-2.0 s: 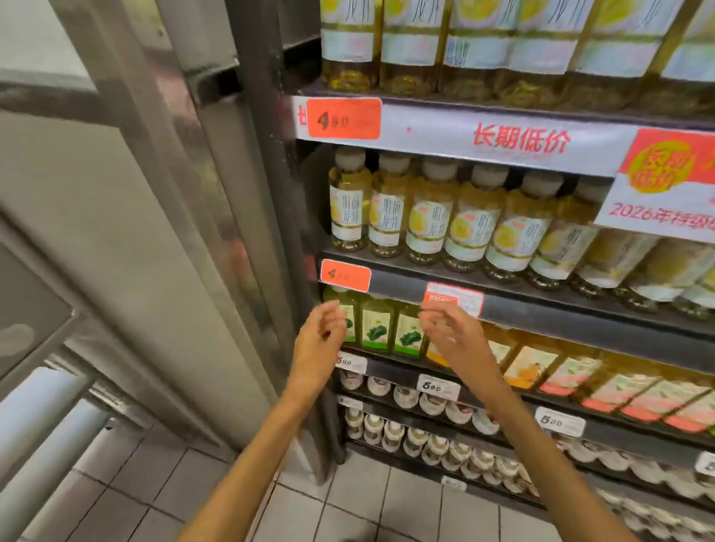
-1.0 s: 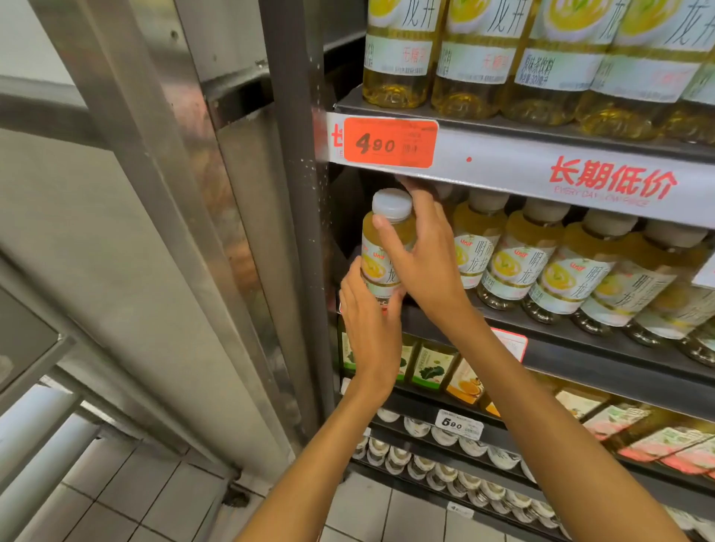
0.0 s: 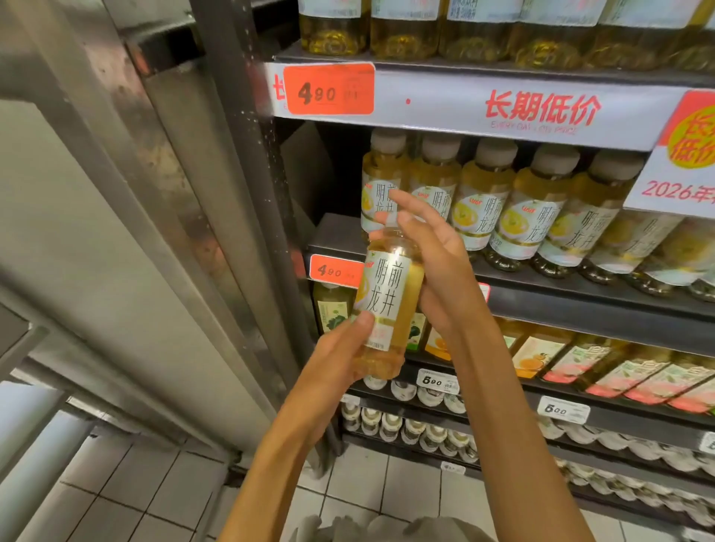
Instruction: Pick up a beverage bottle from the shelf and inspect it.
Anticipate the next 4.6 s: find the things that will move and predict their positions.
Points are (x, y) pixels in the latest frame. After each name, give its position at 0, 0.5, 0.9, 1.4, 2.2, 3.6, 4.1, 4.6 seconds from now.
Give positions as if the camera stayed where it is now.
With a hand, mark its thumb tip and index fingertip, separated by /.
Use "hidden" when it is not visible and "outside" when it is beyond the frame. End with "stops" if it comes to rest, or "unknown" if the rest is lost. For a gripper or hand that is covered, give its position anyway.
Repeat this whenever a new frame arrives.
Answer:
yellow tea bottle with white cap: (389, 296) (394, 298) (414, 292) (405, 316) (397, 296) (413, 289) (416, 289) (401, 286)
left hand: (374, 311)/(396, 307) (354, 300)/(402, 300) (371, 298)/(412, 307) (379, 314)/(435, 358) (361, 302)/(412, 310) (399, 313)/(424, 313) (409, 332)/(418, 317) (415, 348)/(406, 302)
right hand: (397, 212)/(387, 192) (416, 196)/(392, 175) (436, 191)/(401, 212) (422, 205)/(389, 202) (417, 224)/(406, 186) (435, 200)/(410, 176) (438, 204)/(410, 184) (413, 223)/(411, 186)

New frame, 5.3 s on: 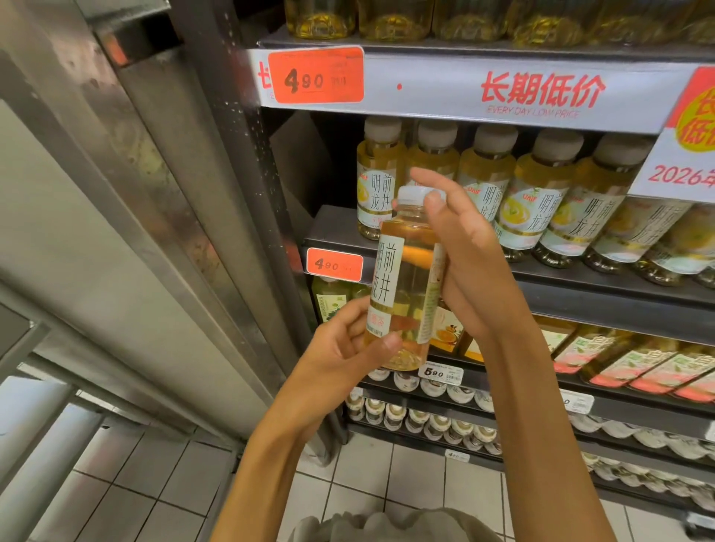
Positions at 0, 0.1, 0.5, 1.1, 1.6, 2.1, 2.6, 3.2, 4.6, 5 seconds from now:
yellow tea bottle with white cap: (406, 282) (405, 279) (395, 289) (384, 293) (391, 293) (402, 286) (404, 300) (417, 303) (406, 298) (400, 289)
left hand: (400, 333)/(399, 297) (402, 329)/(404, 298) (384, 296)/(414, 282) (350, 298)/(404, 302) (354, 294)/(411, 301) (390, 298)/(407, 298) (378, 293)/(415, 300) (420, 314)/(464, 322) (427, 362)/(425, 324) (421, 357)/(411, 302)
right hand: (418, 198)/(406, 171) (431, 191)/(408, 163) (386, 220)/(381, 175) (402, 208)/(372, 204) (408, 210)/(384, 186) (410, 218)/(404, 178) (411, 221)/(397, 190) (413, 219)/(386, 215) (420, 225)/(396, 201) (428, 243)/(405, 191)

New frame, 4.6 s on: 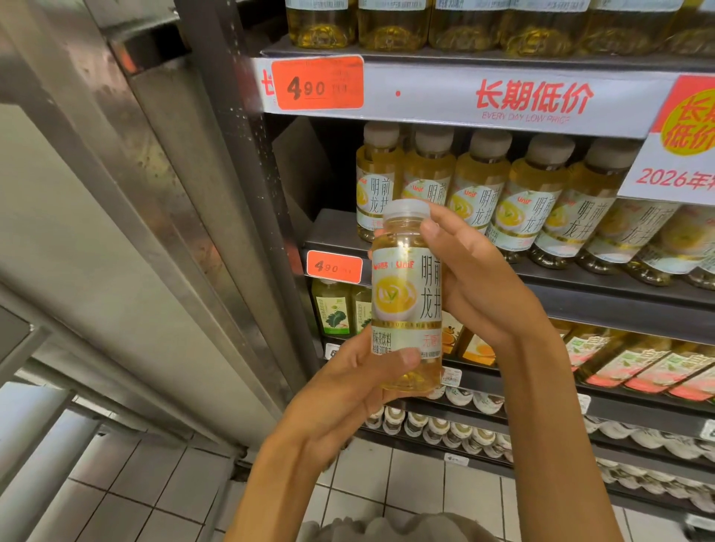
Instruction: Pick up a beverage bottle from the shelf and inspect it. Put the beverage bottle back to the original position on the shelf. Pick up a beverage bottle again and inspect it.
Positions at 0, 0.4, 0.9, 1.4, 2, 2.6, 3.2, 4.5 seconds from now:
yellow tea bottle with white cap: (406, 297) (399, 289) (392, 289) (366, 267) (337, 209) (328, 195) (328, 184) (328, 184)
yellow tea bottle with white cap: (378, 181) (378, 181) (378, 181) (378, 181) (378, 181) (378, 181) (347, 183) (389, 228)
left hand: (427, 358)/(424, 323) (421, 355)/(410, 302) (405, 342)/(383, 288) (375, 303)/(353, 265) (358, 257)/(318, 221) (343, 245)/(301, 213) (339, 230)/(301, 199) (396, 277)/(373, 231)
right hand: (419, 226)/(395, 204) (427, 242)/(404, 194) (406, 272)/(394, 198) (358, 258)/(375, 189) (312, 207)/(329, 140) (320, 154)/(323, 135) (355, 153)/(358, 156) (406, 193)/(421, 152)

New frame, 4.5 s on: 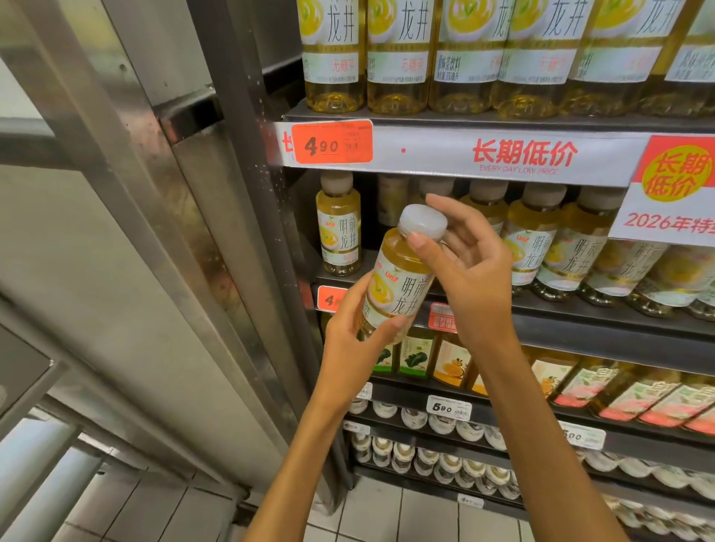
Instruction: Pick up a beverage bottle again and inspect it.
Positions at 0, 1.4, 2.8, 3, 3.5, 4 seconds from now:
yellow tea bottle with white cap: (401, 276) (441, 342) (447, 348) (442, 347) (440, 341) (433, 321)
left hand: (405, 313)/(382, 269) (406, 326)/(435, 330) (419, 335)/(458, 342) (404, 334)/(459, 357) (420, 339)/(468, 347) (435, 386)/(428, 341)
right hand: (413, 237)/(425, 200) (448, 250)/(432, 229) (456, 253)/(427, 239) (447, 258)/(420, 255) (430, 270)/(403, 283) (446, 258)/(431, 224)

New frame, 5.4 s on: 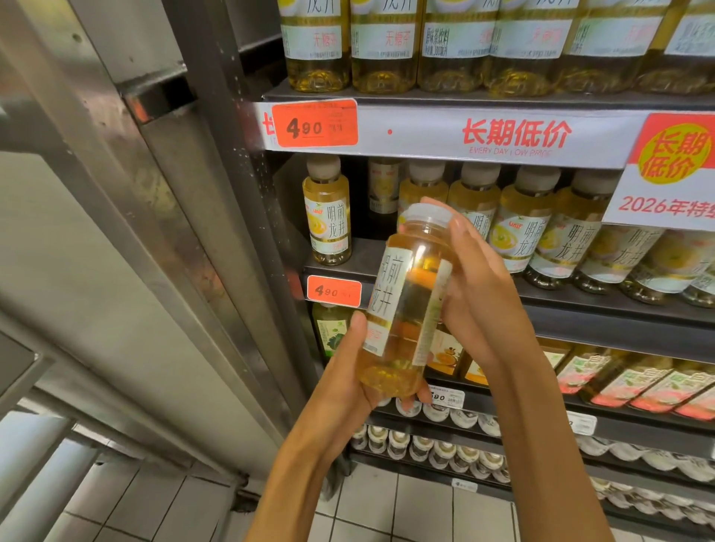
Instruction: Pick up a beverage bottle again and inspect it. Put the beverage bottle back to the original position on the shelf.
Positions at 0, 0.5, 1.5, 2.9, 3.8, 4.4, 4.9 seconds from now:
yellow tea bottle with white cap: (407, 302) (403, 308) (423, 314) (403, 280) (376, 227) (372, 217) (374, 215)
yellow tea bottle with white cap: (423, 188) (423, 188) (423, 188) (423, 188) (423, 188) (423, 188) (417, 211)
left hand: (374, 311)/(424, 320) (376, 311)/(425, 318) (411, 312)/(429, 320) (413, 336)/(394, 294) (387, 268)/(355, 242) (386, 254)/(351, 239) (406, 270)/(387, 242)
right hand: (445, 221)/(415, 200) (428, 227)/(405, 206) (437, 227)/(413, 219) (413, 232)/(407, 195) (372, 195)/(384, 179) (379, 187)/(396, 202) (407, 193)/(428, 211)

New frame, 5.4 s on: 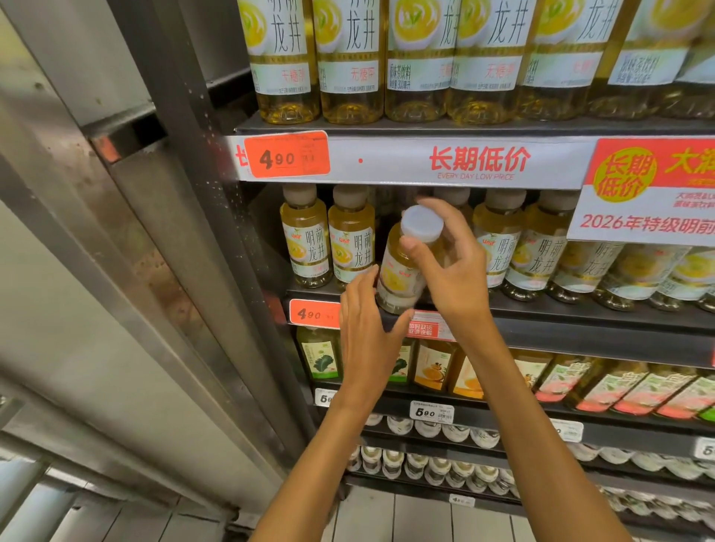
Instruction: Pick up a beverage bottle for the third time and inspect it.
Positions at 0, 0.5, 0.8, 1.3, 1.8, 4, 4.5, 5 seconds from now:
yellow tea bottle with white cap: (408, 260) (425, 321) (416, 350) (410, 354) (414, 359) (428, 352) (416, 353) (438, 349)
left hand: (413, 310)/(379, 266) (416, 363)/(414, 328) (397, 354)/(420, 339) (379, 340)/(418, 337) (378, 340)/(416, 338) (425, 359)/(464, 364) (443, 391)/(419, 337) (433, 387)/(407, 319)
right hand: (401, 239)/(418, 203) (447, 232)/(423, 218) (435, 254)/(409, 240) (428, 254)/(409, 242) (434, 252)/(411, 241) (432, 263)/(407, 263) (421, 271)/(399, 256) (463, 308)/(435, 239)

